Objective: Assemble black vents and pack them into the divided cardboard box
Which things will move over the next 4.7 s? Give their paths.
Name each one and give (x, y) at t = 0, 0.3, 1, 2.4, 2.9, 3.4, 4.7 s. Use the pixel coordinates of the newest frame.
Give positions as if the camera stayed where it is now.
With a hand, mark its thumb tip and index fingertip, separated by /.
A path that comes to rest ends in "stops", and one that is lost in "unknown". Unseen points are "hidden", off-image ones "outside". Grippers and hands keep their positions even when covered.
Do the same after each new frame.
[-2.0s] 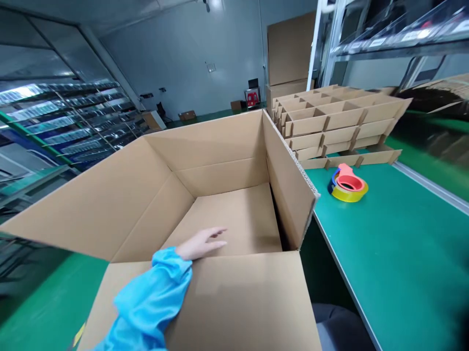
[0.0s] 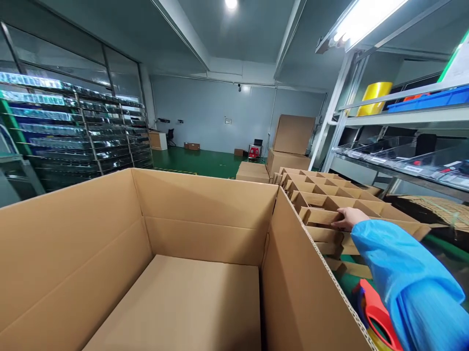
cardboard divider grid: (341, 198) (345, 192) outside outside outside (107, 334) outside
right hand: (333, 221)/(338, 219) (337, 208)/(343, 208) (392, 191)/(387, 206) outside unknown

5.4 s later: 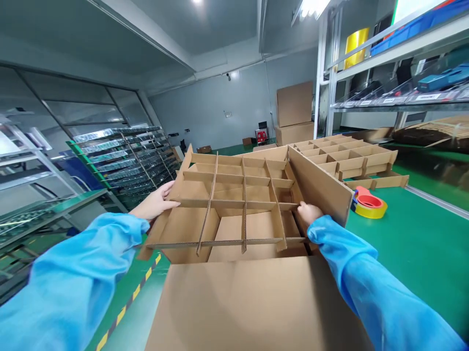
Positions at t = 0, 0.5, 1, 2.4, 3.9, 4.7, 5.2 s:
cardboard divider grid: (229, 203) (238, 218) (249, 235) (251, 243) (256, 247) (254, 247) (259, 245)
left hand: (186, 204)/(180, 183) (204, 218)/(200, 201) (220, 236)/(219, 229) (299, 221)/(297, 211) (274, 216)/(271, 209) (276, 216)/(269, 207) (273, 222)/(271, 220)

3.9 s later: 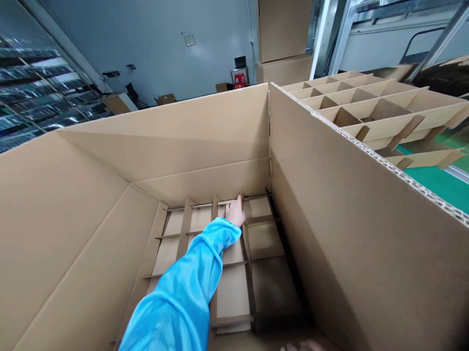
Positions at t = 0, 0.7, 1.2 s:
left hand: (245, 209)/(242, 198) (248, 206)/(240, 194) (243, 218)/(241, 215)

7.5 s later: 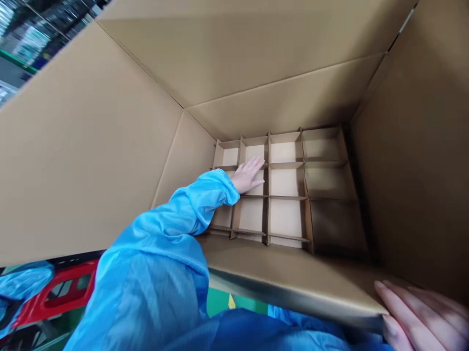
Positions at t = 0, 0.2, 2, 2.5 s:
left hand: (262, 181)/(263, 161) (280, 198)/(288, 178) unknown

